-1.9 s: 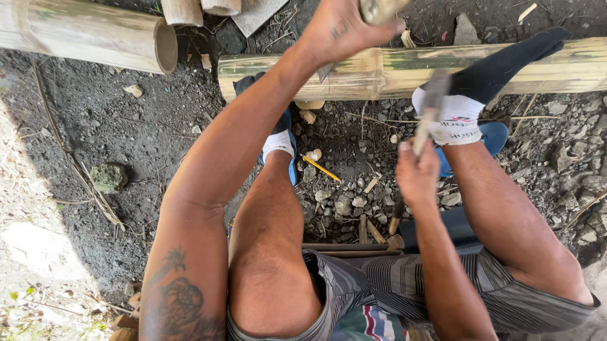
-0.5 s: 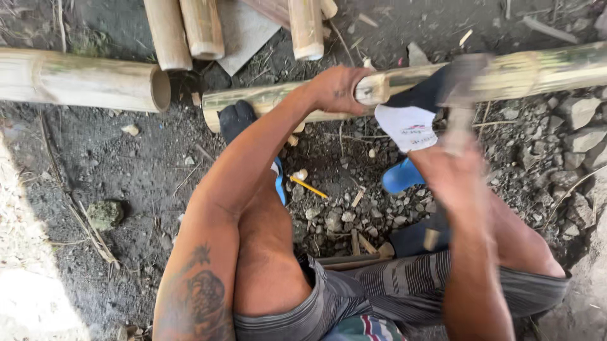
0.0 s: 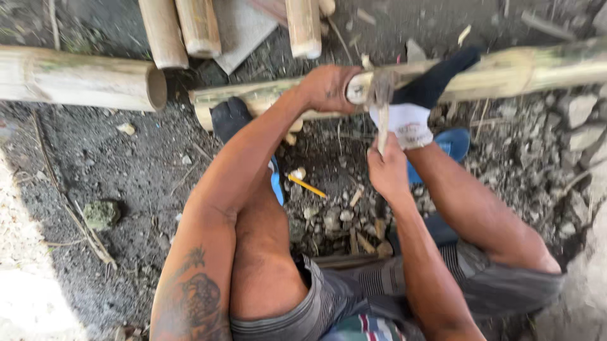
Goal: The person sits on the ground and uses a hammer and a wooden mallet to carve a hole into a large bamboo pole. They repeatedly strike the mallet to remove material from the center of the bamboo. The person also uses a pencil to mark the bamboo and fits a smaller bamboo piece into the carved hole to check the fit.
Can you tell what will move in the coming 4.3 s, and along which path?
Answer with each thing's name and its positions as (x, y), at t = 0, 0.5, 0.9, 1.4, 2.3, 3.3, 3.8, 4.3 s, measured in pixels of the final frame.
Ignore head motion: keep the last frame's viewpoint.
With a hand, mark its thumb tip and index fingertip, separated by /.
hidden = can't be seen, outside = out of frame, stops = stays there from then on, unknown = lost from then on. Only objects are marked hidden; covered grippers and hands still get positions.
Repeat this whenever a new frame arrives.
claw hammer with wooden handle: (382, 128) (376, 125) (371, 137) (363, 138) (360, 128) (214, 66) (89, 78) hidden
chisel with thick wooden handle: (343, 93) (345, 90) (325, 103) (294, 92) (234, 72) (233, 72) (224, 68) (235, 70)
left hand: (358, 113)/(363, 80) (351, 109)/(363, 85) (336, 122)/(351, 95) unknown
right hand: (376, 144)/(379, 137) (383, 145)/(388, 143) (357, 152)/(360, 148) (351, 155)/(356, 151) (348, 140)/(352, 139) (244, 76)/(231, 41) (211, 59)/(199, 45) unknown

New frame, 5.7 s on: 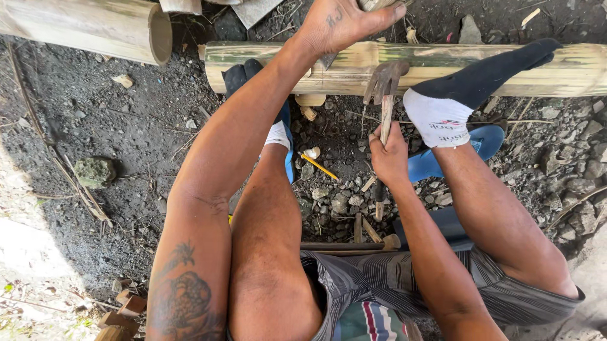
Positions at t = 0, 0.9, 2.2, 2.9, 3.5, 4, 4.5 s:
claw hammer with wooden handle: (386, 121) (484, 118) (455, 112) (556, 144) (411, 98) (391, 142) (428, 145)
chisel with thick wooden handle: (356, 17) (397, 59) (383, 53) (381, 50) (369, 51) (372, 43) (375, 33)
left hand: (398, 15)/(398, 2) (412, 83)/(427, 50) (392, 81)/(408, 52) (390, 77)/(405, 49) (380, 80)/(387, 32) unknown
right hand: (372, 137)/(379, 136) (469, 133)/(476, 123) (430, 127)/(437, 117) (516, 137)/(540, 129) (399, 122)/(403, 116) (379, 158)/(382, 157) (406, 158)/(413, 156)

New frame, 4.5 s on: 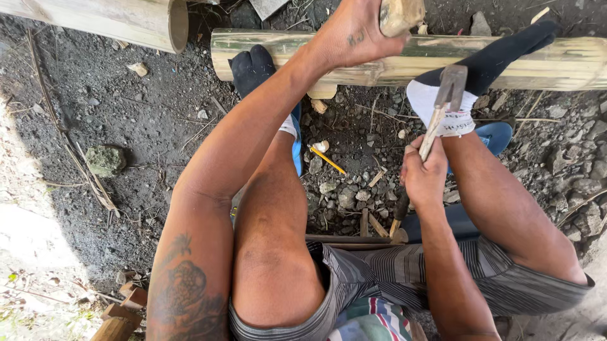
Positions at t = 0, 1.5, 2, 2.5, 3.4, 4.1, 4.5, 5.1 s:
claw hammer with wooden handle: (431, 135) (571, 153) outside (574, 153) (405, 127) (389, 126) (388, 126) (387, 115)
chisel with thick wooden handle: (379, 24) (398, 53) (388, 54) (384, 57) (368, 93) (221, 50) (235, 59) (250, 52)
left hand: (404, 38)/(405, 2) (407, 89)/(429, 54) (394, 80)/(419, 34) (388, 81)/(411, 39) (382, 112)/(400, 80) (222, 37)/(194, 18) (235, 46)/(210, 38) (261, 35)/(244, 27)
right hand: (409, 149)/(415, 146) (448, 134)/(457, 126) (500, 159)/(508, 152) (509, 142)/(518, 137) (387, 143)/(391, 139) (373, 145)/(376, 143) (372, 145)/(375, 144) (375, 131)/(377, 129)

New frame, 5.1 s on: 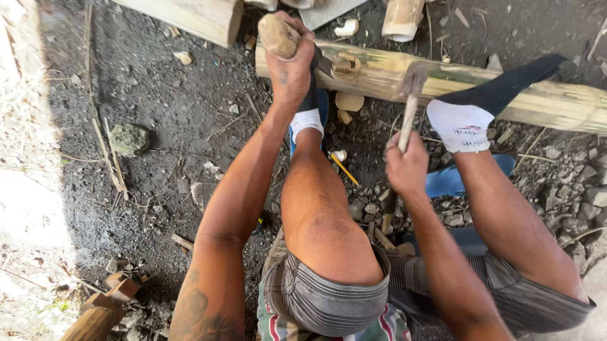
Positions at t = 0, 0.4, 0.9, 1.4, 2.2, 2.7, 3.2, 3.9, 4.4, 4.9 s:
claw hammer with wooden handle: (407, 125) (333, 10) (303, 26) (307, 45) (311, 67) (273, 10) (286, 16) (423, 118) (400, 123) (398, 123)
chisel with thick wooden handle: (294, 47) (299, 38) (304, 45) (299, 47) (301, 59) (295, 39) (292, 54) (317, 54) (332, 53) (331, 57)
left hand: (307, 34)/(296, 23) (321, 33)/(306, 19) (324, 35)/(316, 27) (324, 42)/(312, 27) (329, 47)/(313, 30) (322, 40)/(312, 29) (317, 49)/(309, 39) unknown
right hand: (394, 139)/(396, 137) (370, 52)/(377, 28) (332, 46)/(342, 35) (342, 23)/(343, 11) (344, 81)/(344, 58) (326, 61)/(331, 27) (340, 65)/(341, 29) (414, 136)/(416, 130) (392, 138)/(397, 133) (391, 138)/(396, 135)

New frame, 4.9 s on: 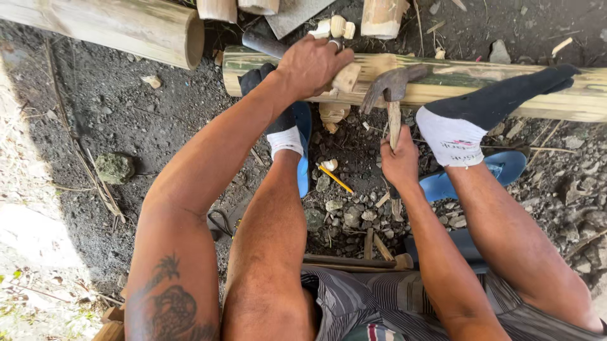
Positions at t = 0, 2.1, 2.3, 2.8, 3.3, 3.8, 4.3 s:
claw hammer with wooden handle: (394, 125) (426, 24) (544, 95) (470, 41) (406, 34) (393, 76) (487, 88)
chisel with thick wooden handle: (311, 63) hidden (335, 14) (334, 17) (337, 25) (349, 86) (338, 29)
right hand: (386, 142)/(391, 138) (449, 40)/(458, 41) (473, 29)/(485, 16) (445, 27)/outside (408, 61)/(419, 43) (396, 91)/(403, 72) (468, 102)/(467, 97)

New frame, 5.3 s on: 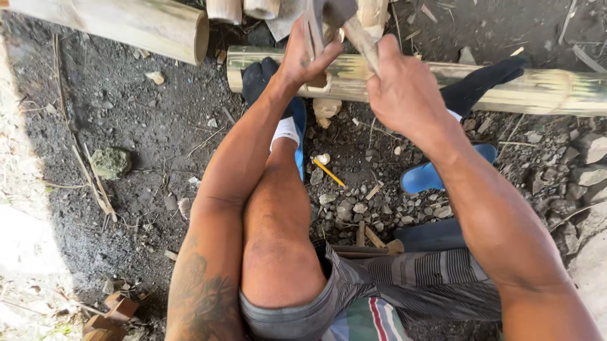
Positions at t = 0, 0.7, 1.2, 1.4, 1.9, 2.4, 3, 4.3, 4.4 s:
claw hammer with wooden handle: (362, 43) (382, 115) (415, 106) (437, 85) (448, 65) (482, 56) (346, 86) (348, 91) (344, 83)
chisel with thick wooden handle: (318, 40) (340, 61) (334, 42) (332, 41) (324, 49) (319, 52) (312, 74) (306, 77) (295, 72)
left hand: (337, 44)/(331, 18) (359, 68)/(358, 34) (355, 49)/(347, 13) (352, 48)/(344, 17) (344, 55)/(334, 20) (340, 60)/(330, 27) (334, 80)/(328, 52) (329, 73)/(310, 41) (324, 76)/(315, 54)
right hand: (372, 73)/(383, 57) (376, 128)/(383, 124) (403, 119)/(409, 113) (418, 91)/(429, 87) (424, 59)/(430, 48) (406, 72)/(428, 45) (356, 109)/(364, 93) (362, 109)/(371, 89) (364, 115)/(376, 95)

